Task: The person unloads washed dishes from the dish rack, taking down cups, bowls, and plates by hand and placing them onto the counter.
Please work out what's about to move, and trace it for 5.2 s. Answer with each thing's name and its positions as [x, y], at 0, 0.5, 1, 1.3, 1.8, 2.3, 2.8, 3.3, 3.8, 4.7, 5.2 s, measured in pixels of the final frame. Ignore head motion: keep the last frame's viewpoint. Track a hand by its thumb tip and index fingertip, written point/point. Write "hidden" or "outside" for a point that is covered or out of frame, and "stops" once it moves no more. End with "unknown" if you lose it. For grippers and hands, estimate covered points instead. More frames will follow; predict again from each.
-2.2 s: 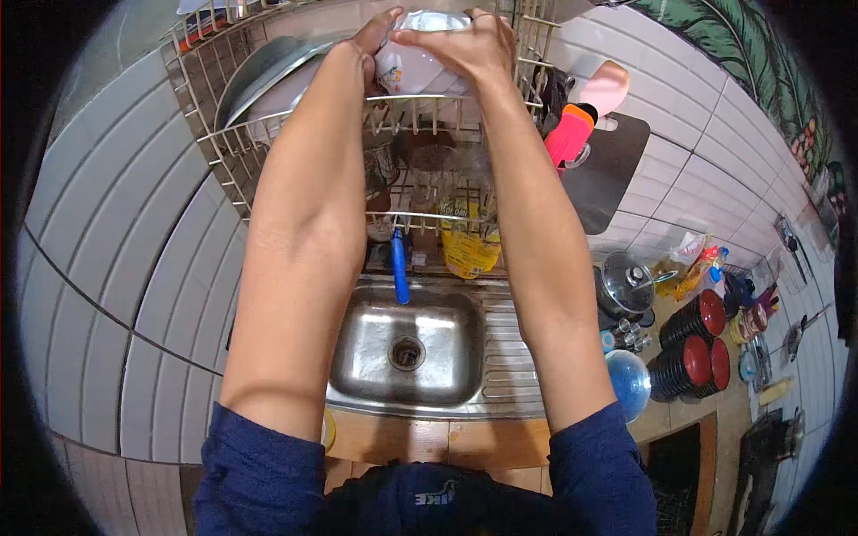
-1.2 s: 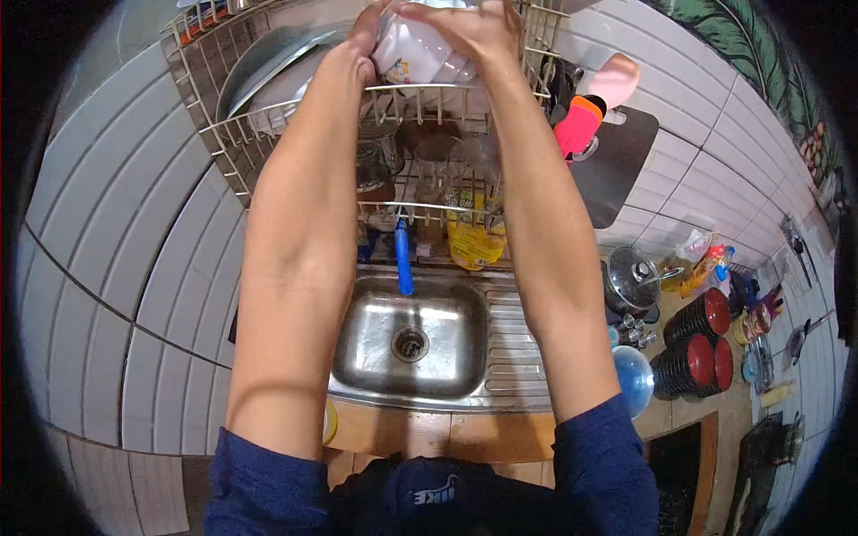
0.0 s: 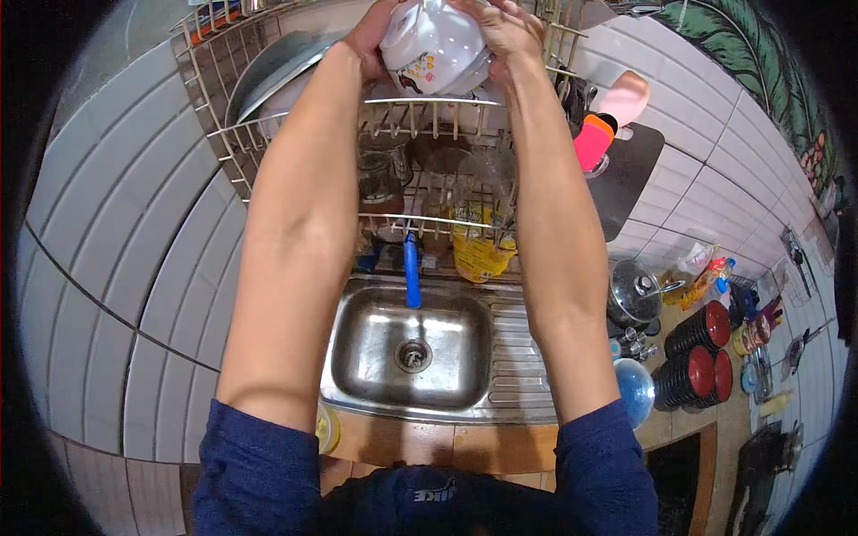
stack of white patterned bowls: [434, 47] [429, 37] [400, 53] [349, 140] [492, 434] [535, 430] [513, 402] [516, 386] [522, 384] stops
left hand: outside/[447, 10] outside/[429, 8] outside/[383, 15] [276, 78]/[310, 75] [474, 406]/[476, 393] [530, 408]/[520, 403] [507, 374]/[492, 376] [510, 368]/[490, 368] [518, 369]/[496, 365] [522, 371]/[499, 363] [523, 371]/[503, 363]
right hand: [459, 8]/[446, 3] outside outside [373, 105]/[460, 80] [515, 437]/[536, 411] [559, 419]/[562, 409] [541, 384]/[538, 383] [540, 375]/[545, 371] [545, 379]/[554, 372] stops

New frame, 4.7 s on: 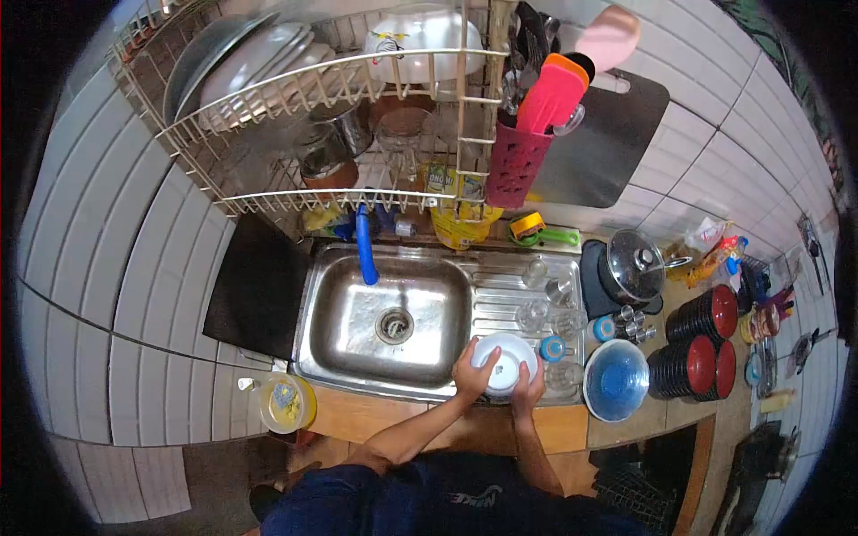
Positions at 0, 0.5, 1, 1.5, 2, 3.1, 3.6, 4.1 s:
left hand: [498, 351]/[476, 340] [499, 351]/[479, 340] [502, 349]/[479, 339] [504, 348]/[481, 338] [505, 347]/[486, 340] [426, 49]/[406, 53] unknown
right hand: [526, 364]/[537, 355] [528, 363]/[537, 356] [528, 362]/[537, 355] [531, 364]/[539, 358] [532, 365]/[543, 360] [357, 23]/[392, 17] unknown

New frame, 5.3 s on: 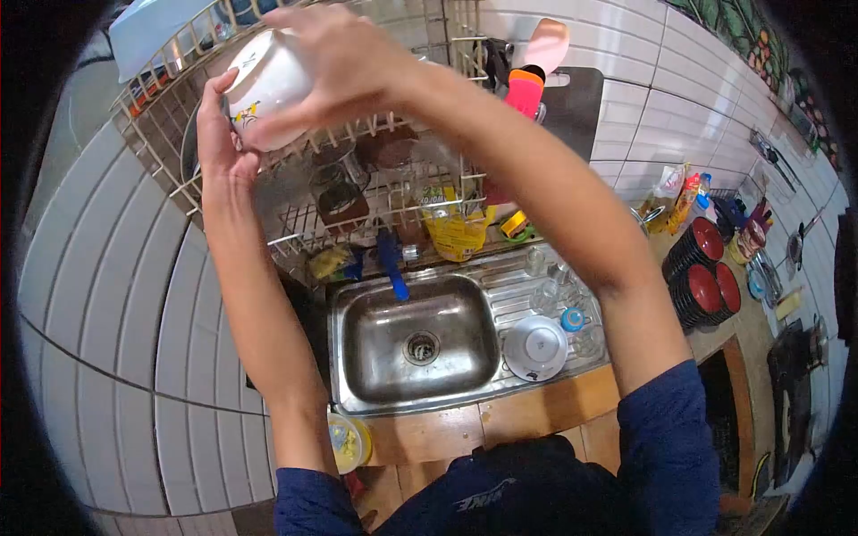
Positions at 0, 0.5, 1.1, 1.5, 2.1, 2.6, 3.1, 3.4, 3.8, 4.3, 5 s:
red-rimmed rooster bowl: [272, 88] [238, 199] [286, 340] [338, 371] [439, 354] [429, 366] [410, 389] [410, 390] [455, 365] [437, 374] [407, 379]
small white bowl: hidden [409, 95] [394, 141] [377, 202] [488, 287] [501, 280] [503, 280] stops
left hand: [233, 68]/[264, 64] [156, 226]/[183, 187] [274, 331]/[297, 285] [318, 351]/[341, 312] [390, 333]/[425, 307] [384, 348]/[416, 328] [380, 376]/[408, 354] [390, 379]/[415, 357] [420, 374]/[443, 362] [418, 384]/[425, 377] [387, 390]/[395, 377]
right hand: [273, 106]/[287, 17] [379, 108]/[402, 62] [346, 103]/[362, 38] [327, 196]/[325, 164] [483, 303]/[489, 261] [492, 296]/[506, 261] [494, 298]/[503, 260] [459, 329]/[462, 313] [458, 396]/[455, 384] [434, 415]/[443, 404] [329, 223]/[342, 189]

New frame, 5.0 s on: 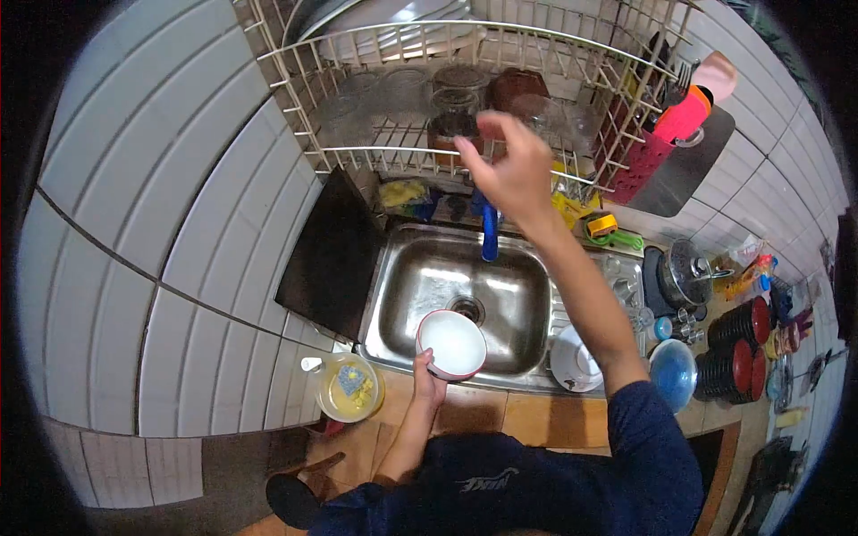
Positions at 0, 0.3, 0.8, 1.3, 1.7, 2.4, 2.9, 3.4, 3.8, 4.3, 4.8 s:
red-rimmed rooster bowl: [450, 344] [446, 349] [447, 351] [450, 353] [457, 350] [457, 355] [448, 344] [442, 347] [451, 354] [461, 355] [465, 359]
glass jar with brown band: [454, 121] [450, 121] [463, 121] [473, 130] [478, 124] stops
clear drinking glass: [405, 96] [405, 96] [405, 96] [405, 96] hidden hidden [405, 96] [402, 96] [390, 110] outside outside
left hand: [428, 350]/[437, 337] [421, 356]/[430, 339] [422, 357]/[429, 341] [425, 358]/[436, 342] [429, 358]/[440, 339] [429, 365]/[438, 346] [420, 352]/[432, 334] [415, 355]/[426, 337] [424, 361]/[434, 341] [435, 362]/[448, 344] [437, 365]/[451, 345]
right hand: [459, 146]/[484, 116] [429, 123]/[482, 94] [444, 130]/[500, 95] [471, 107]/[510, 93] [488, 204]/[508, 180] [389, 112]/[394, 98] [382, 113]/[391, 76] [386, 117]/[387, 73] [385, 140]/[376, 89] [471, 41]/outside [543, 1]/outside

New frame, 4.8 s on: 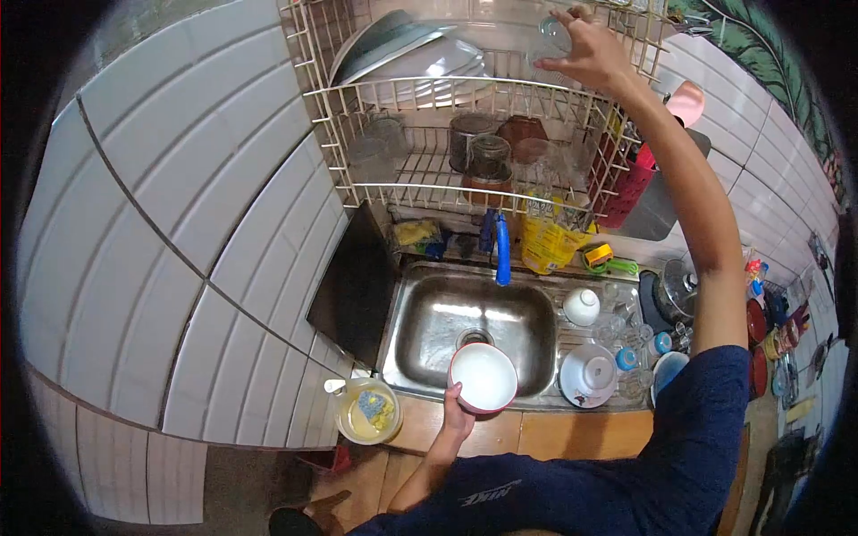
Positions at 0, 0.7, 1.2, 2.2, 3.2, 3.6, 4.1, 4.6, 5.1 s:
red-rimmed rooster bowl: [483, 378] [476, 375] [471, 376] [518, 389] [509, 344] stops
clear drinking glass: [559, 35] [576, 75] [568, 70] hidden [579, 72] stops
left hand: [458, 383]/[468, 367] [452, 380]/[461, 365] [447, 383]/[456, 367] [490, 388]/[501, 375] [435, 313]/[438, 309] [361, 201]/[360, 195] [399, 45]/[356, 16] [379, 32]/[361, 33] [355, 47]/[357, 39]
right hand: [545, 59]/[558, 12] [557, 68]/[573, 41] [548, 45]/[573, 26] [541, 388]/[542, 384] [522, 358]/[525, 353] [515, 359]/[543, 347] [552, 222]/[548, 218] [409, 33]/[421, 44] [403, 33]/[407, 34]

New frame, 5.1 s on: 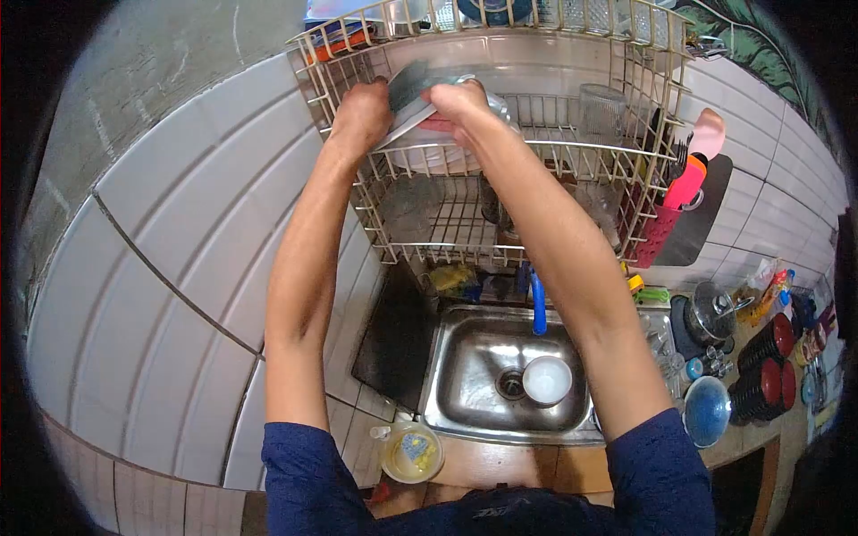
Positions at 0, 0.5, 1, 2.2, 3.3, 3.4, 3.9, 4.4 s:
white scalloped deep plate: [408, 84] [405, 80] [413, 66] [430, 84] [322, 246] [340, 264] [446, 293] [480, 361]
pale blue-green deep plate: [426, 105] [424, 110] [431, 107] [450, 115] [454, 105] [454, 103] [465, 113] [514, 256]
left hand: [378, 107]/[379, 98] [374, 102]/[374, 86] [386, 92]/[391, 63] [382, 116]/[391, 88] [303, 322]/[311, 314] [306, 333]/[314, 321] [387, 299]/[396, 293] [420, 327]/[434, 324]
right hand: [425, 92]/[429, 91] [431, 100]/[437, 96] [439, 93]/[437, 93] [463, 83]/[459, 84] [491, 79]/[488, 85] [496, 77]/[493, 83] [525, 90]/[514, 91] [607, 242]/[578, 217]

